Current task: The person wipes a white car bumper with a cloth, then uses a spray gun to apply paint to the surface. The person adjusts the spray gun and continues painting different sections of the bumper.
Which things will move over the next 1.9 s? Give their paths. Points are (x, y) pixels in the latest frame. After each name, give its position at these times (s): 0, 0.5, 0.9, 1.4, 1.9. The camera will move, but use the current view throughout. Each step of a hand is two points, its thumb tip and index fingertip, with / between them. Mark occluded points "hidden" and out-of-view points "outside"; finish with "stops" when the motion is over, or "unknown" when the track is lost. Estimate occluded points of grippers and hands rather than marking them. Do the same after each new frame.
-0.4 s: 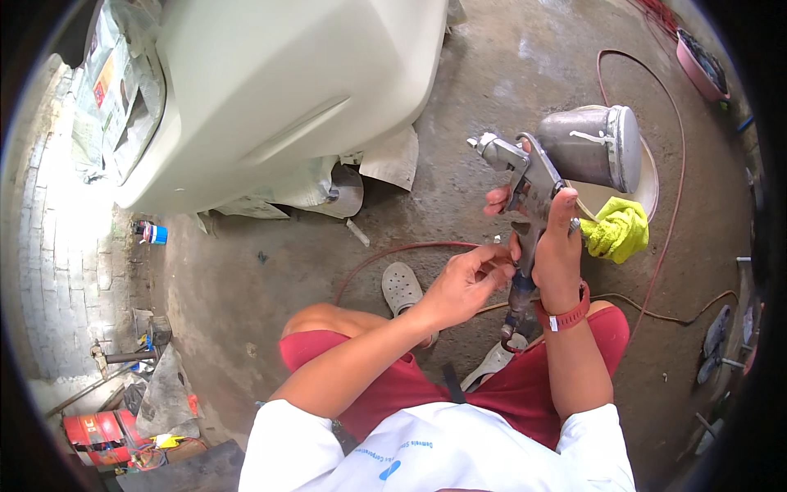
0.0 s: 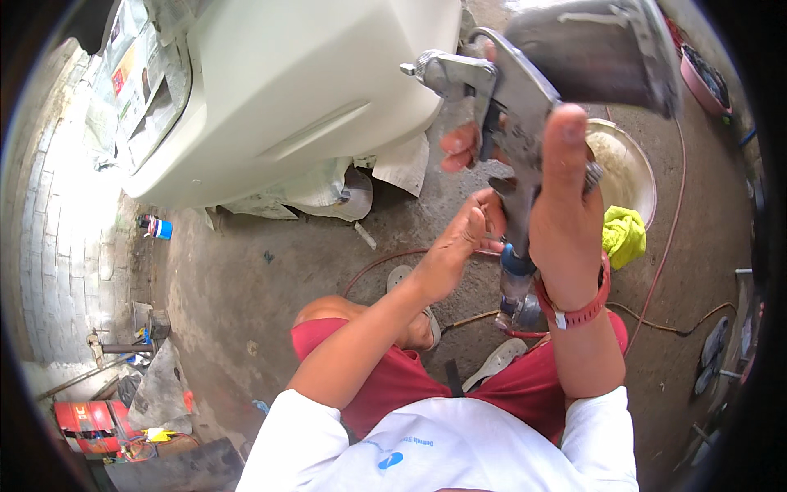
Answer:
metal spray gun with paint cup: (526, 108) (518, 132) (524, 129) (505, 145) (502, 159)
left hand: (489, 223)/(503, 217) (499, 250)/(500, 242) (501, 267)/(501, 246) (477, 319)/(486, 288) (479, 318)/(488, 287)
right hand: (540, 112)/(479, 102) (534, 128)/(484, 128) (554, 128)/(485, 126) (531, 146)/(480, 154) (510, 149)/(478, 163)

